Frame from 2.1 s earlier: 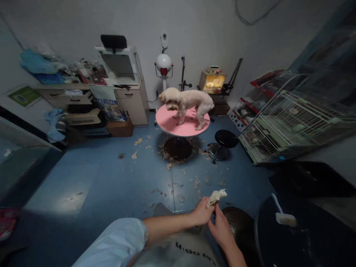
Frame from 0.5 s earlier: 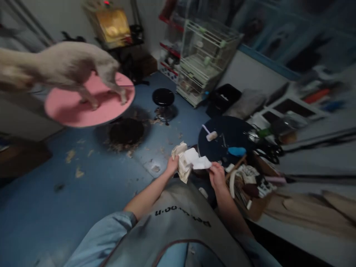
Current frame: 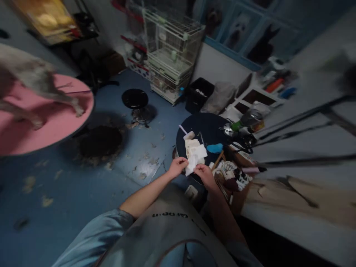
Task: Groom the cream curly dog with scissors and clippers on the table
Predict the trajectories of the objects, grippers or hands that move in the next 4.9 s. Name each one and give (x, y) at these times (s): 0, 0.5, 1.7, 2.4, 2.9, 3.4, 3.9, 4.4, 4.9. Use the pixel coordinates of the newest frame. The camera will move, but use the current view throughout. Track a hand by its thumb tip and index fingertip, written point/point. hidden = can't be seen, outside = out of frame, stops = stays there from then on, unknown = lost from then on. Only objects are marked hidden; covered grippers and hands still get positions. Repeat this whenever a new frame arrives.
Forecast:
white tissue: (192, 164) (101, 163) (13, 130) outside outside outside (22, 125) (20, 123) hidden
cream curly dog: (22, 74) (22, 74) (38, 88) (42, 90) (60, 91) (67, 91) (77, 92) (78, 92) (83, 94)
left hand: (187, 160)/(185, 162) (79, 163)/(92, 165) outside outside outside unknown
right hand: (193, 169)/(197, 169) (110, 163)/(117, 161) (5, 125)/(21, 131) outside outside outside (9, 129)/(15, 129) (4, 128)/(9, 130) unknown

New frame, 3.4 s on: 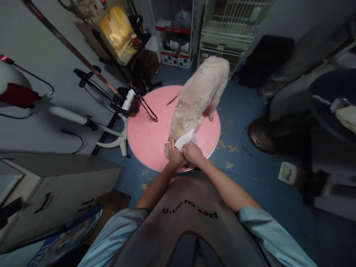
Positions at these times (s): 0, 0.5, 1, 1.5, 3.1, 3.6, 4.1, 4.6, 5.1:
white tissue: (185, 140) (190, 143) (191, 140) hidden (205, 151) (206, 172) (187, 155) (193, 158) (217, 140)
cream curly dog: (196, 100) (195, 99) (196, 100) (196, 100) hidden (205, 104) (207, 102) (210, 99) (210, 100)

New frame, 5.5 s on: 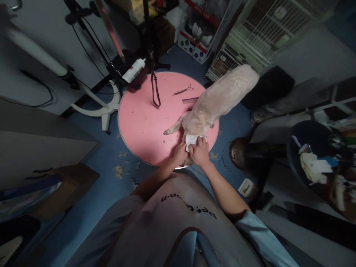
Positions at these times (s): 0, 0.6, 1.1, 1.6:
white tissue: (191, 140) (206, 150) (207, 148) (204, 147)
right hand: (191, 148)/(190, 147) (199, 153)/(196, 150) (204, 152)/(201, 151) (201, 151)/(198, 149)

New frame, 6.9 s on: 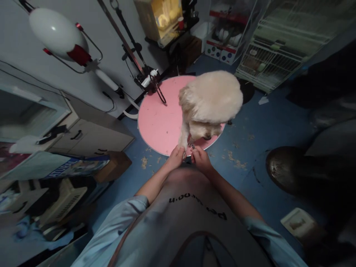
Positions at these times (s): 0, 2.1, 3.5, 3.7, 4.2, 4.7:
pink and blue nail clippers: (192, 154) (190, 164) (193, 163) (193, 164) (217, 166) (207, 164)
cream curly dog: (209, 104) hidden (203, 112) (203, 112) (197, 113) (194, 113)
right hand: (192, 151)/(190, 153) (184, 159)/(189, 158) (196, 162)/(194, 147) (197, 162)/(193, 148) (209, 165)/(213, 161) (199, 159)/(203, 160)

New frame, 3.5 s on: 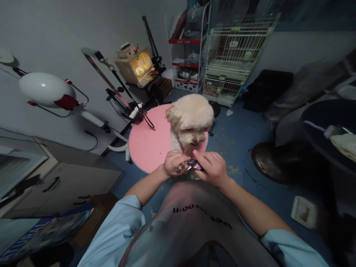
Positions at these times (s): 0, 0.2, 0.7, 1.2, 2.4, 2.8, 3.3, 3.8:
pink and blue nail clippers: (194, 165) (194, 165) (214, 169) (204, 170) (205, 164) (204, 163) (203, 159) (203, 160)
cream curly dog: (190, 122) (190, 123) (184, 127) (181, 129) (190, 114) (194, 110) (195, 107) (196, 106)
right hand: (196, 164)/(191, 151) (197, 163)/(191, 151) (207, 170)/(209, 167) (197, 167)/(200, 168) (195, 161)/(198, 161) (192, 162)/(196, 162) (194, 158)/(196, 161) (192, 158)/(195, 161)

